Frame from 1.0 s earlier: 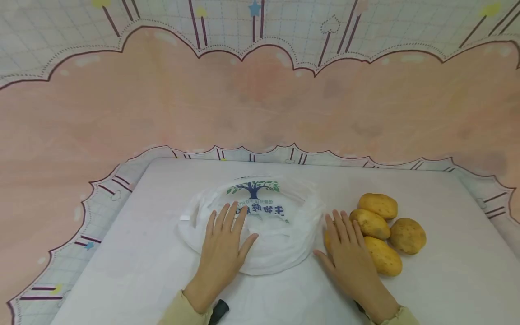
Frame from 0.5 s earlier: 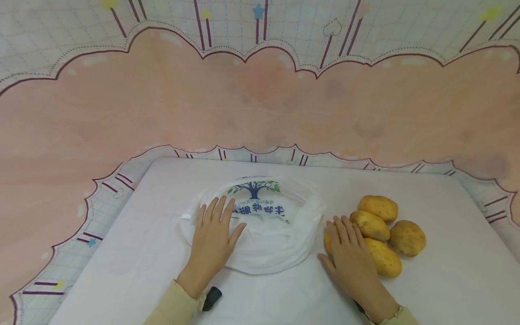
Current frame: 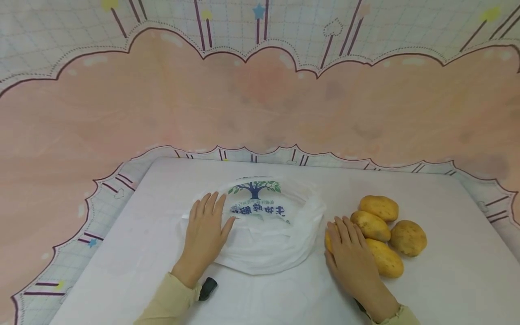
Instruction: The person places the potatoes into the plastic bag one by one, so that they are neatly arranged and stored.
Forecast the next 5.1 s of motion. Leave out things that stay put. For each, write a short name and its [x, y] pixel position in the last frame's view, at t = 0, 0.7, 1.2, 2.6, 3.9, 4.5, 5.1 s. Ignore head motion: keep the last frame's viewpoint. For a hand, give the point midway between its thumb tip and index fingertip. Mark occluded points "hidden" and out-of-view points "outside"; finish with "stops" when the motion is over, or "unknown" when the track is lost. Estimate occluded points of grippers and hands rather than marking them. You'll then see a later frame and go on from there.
yellow potato: [337, 240] [337, 240] [337, 239] [332, 228] [305, 218] [295, 217] [279, 213]
left hand: [223, 206] [211, 199] [205, 202] [207, 204] stops
right hand: [322, 238] [322, 238] [321, 238] [317, 226] [289, 219] [278, 217] [264, 215]

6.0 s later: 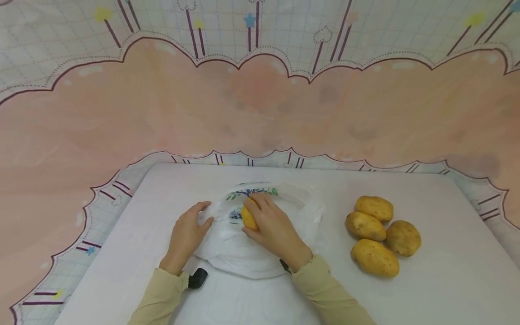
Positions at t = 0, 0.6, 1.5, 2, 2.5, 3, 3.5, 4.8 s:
yellow potato: [253, 214] [245, 213] [238, 211] stops
right hand: [238, 216] [229, 215] [223, 210] [220, 210] [221, 210] [230, 210] [244, 211] [281, 222]

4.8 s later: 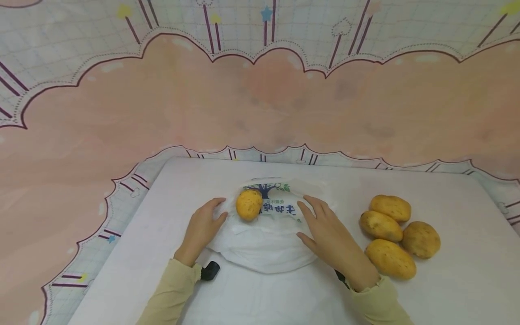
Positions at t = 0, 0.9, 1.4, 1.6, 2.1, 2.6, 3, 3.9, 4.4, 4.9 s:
yellow potato: [390, 259] [390, 259] [390, 259] [390, 259] [390, 259] [390, 259] [387, 260] [382, 261] [371, 256] [365, 256]
right hand: [293, 219] [324, 229] [337, 234] [342, 236] [355, 244] [366, 253] [368, 259] [360, 260] [350, 256] [344, 257]

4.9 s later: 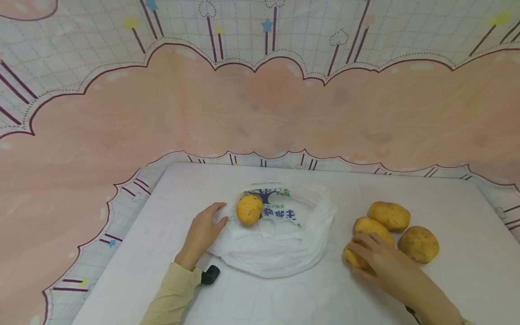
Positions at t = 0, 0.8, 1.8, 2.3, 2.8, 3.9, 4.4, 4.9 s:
yellow potato: [364, 259] [346, 247] [323, 230] [315, 222] [307, 215] [287, 207] [284, 204] [280, 202]
right hand: [344, 261] [326, 247] [303, 233] [296, 226] [290, 219] [272, 211] [269, 209] [267, 206]

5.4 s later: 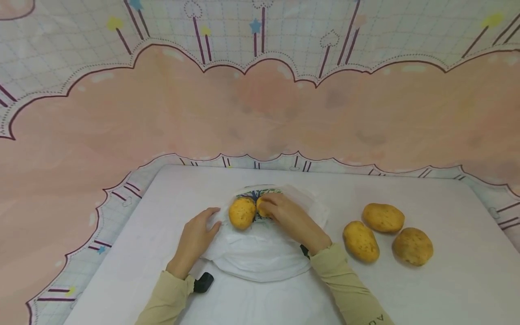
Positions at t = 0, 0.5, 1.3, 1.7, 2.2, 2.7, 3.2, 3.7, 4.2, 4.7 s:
right hand: [258, 211] [258, 212] [275, 213] [288, 214] [304, 220] [321, 224] [335, 230] [342, 237] stops

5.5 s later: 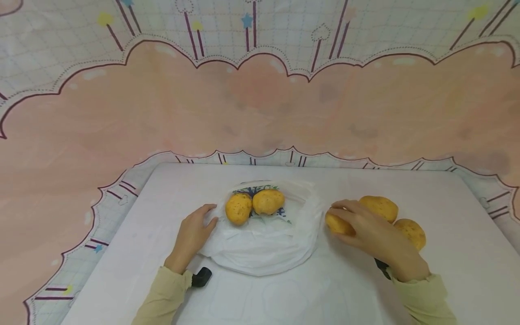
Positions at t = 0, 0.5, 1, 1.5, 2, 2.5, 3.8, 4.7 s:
yellow potato with dark spots: [343, 225] [333, 221] [320, 218] [308, 219] [293, 221] [275, 226] [253, 239] [242, 240]
right hand: [326, 224] [317, 221] [304, 219] [292, 222] [275, 221] [259, 227] [238, 244] [225, 243]

